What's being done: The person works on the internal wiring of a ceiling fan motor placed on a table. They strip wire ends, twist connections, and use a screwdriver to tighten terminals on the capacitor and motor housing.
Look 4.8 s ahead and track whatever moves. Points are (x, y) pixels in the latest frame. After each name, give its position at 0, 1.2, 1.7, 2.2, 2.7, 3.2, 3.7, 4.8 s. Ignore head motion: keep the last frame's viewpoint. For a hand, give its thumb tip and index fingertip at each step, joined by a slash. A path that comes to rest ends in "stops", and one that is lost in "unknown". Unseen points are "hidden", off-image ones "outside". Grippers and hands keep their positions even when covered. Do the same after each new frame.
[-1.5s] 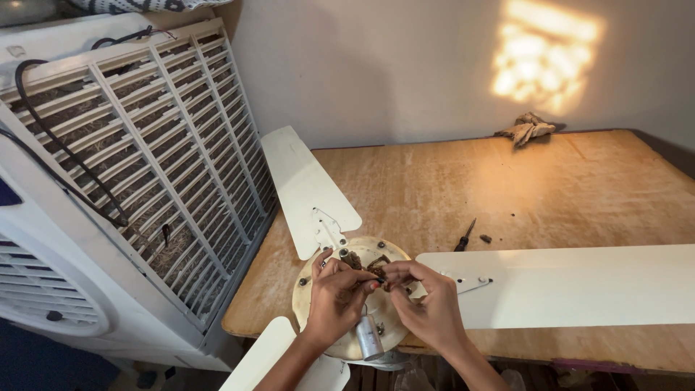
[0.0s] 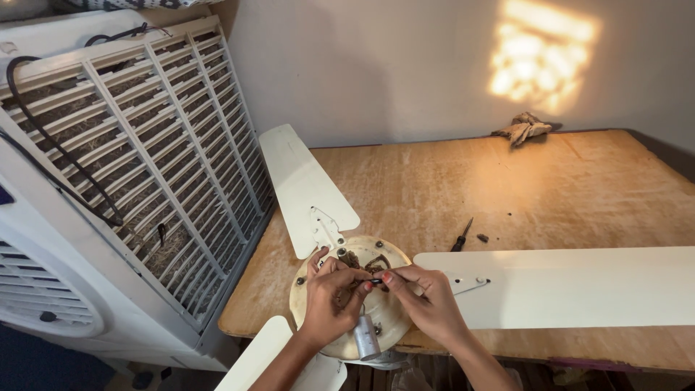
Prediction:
right hand: (386, 278)/(379, 276) (382, 283)/(381, 279) (384, 291)/(382, 279) (379, 284)/(388, 288) (381, 286)/(386, 284) (379, 283)/(381, 284) (382, 282)/(383, 276) (394, 289)/(381, 267)

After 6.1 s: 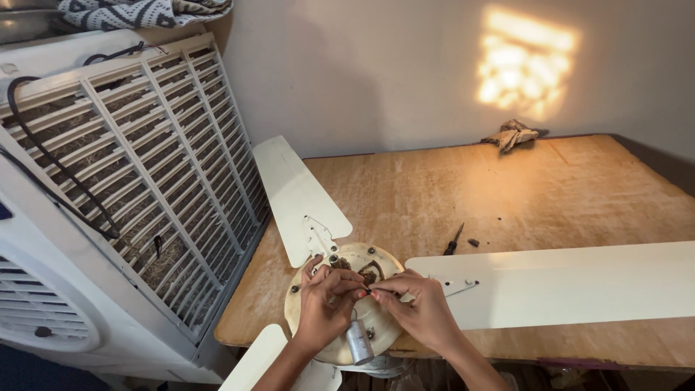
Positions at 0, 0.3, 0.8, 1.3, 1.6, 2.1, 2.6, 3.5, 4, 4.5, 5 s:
right hand: (375, 296)/(370, 286) (374, 294)/(378, 297) (375, 304)/(377, 294) (377, 299)/(377, 288) (380, 311)/(377, 296) (384, 299)/(380, 281) (371, 300)/(367, 291) (379, 290)/(378, 290) (369, 296)/(368, 287) stops

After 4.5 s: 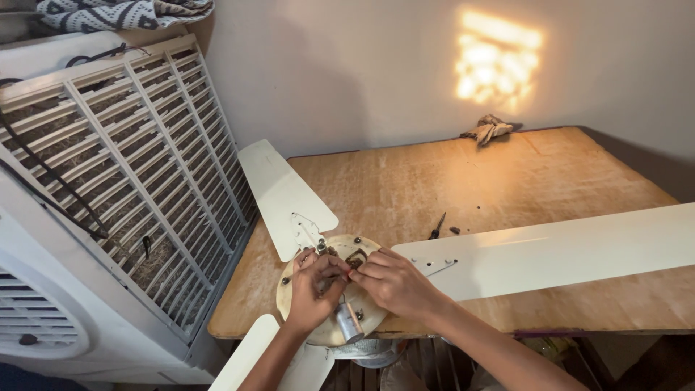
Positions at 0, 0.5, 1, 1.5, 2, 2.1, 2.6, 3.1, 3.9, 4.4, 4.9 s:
silver cylindrical capacitor: (349, 323) (349, 323) (349, 323) (349, 323) (356, 320) (356, 320) (350, 312) (378, 245) (382, 255) (384, 259) (381, 252)
thin motor wires with black tape: (350, 270) (355, 270) (354, 272) (343, 269) (349, 269) (349, 269) (349, 269) (349, 257) (356, 253) (353, 251) (349, 254)
left hand: (343, 281)/(346, 270) (349, 277)/(350, 271) (352, 278)/(351, 273) (327, 268)/(336, 255) (314, 264)/(314, 253) (307, 269)/(302, 255) (311, 278)/(309, 269) (333, 287)/(335, 271) (337, 273)/(342, 255) (337, 271)/(339, 255) (334, 275)/(335, 260)
right hand: (362, 283)/(353, 275) (360, 278)/(354, 264) (362, 276)/(361, 269) (372, 301)/(359, 280) (383, 312)/(339, 302) (382, 316)/(338, 305) (365, 313)/(347, 295) (381, 255)/(374, 249) (373, 272)/(371, 249) (374, 273)/(378, 249) (374, 266)/(374, 247)

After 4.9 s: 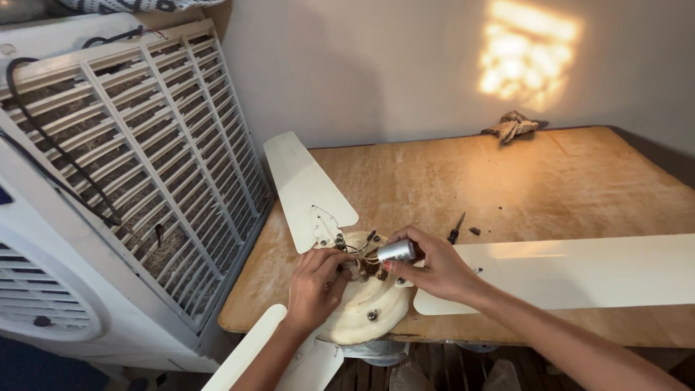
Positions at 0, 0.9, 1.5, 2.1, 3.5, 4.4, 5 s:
cream three-blade ceiling fan: (350, 287) (355, 284) (360, 280) (358, 281) (360, 272) stops
silver cylindrical capacitor: (396, 252) (378, 214) (366, 257) (362, 286) (390, 297) stops
thin motor wires with black tape: (363, 253) (362, 251) (366, 240) (368, 244) (378, 241) (367, 245) (375, 249)
left hand: (347, 274)/(348, 258) (348, 273)/(349, 258) (357, 276)/(344, 246) (368, 296)/(353, 276) (373, 258)/(375, 248) stops
right hand: (388, 266)/(389, 246) (380, 222)/(383, 202) (372, 274)/(367, 249) (381, 237)/(379, 220) (383, 246)/(375, 240) (389, 258)/(370, 241) (394, 254)/(381, 244)

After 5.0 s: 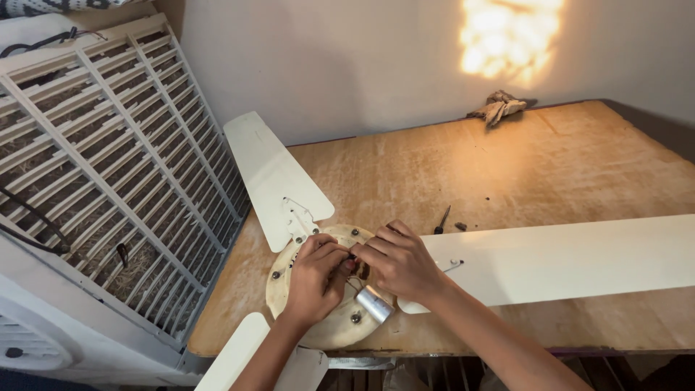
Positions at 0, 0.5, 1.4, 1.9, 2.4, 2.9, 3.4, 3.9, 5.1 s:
right hand: (374, 259)/(357, 250) (362, 261)/(357, 246) (366, 251)/(363, 248) (365, 257)/(361, 246) (367, 252)/(361, 250) (370, 246)/(367, 248) (356, 259)/(361, 253) (363, 253)/(363, 251) (363, 264)/(357, 249)

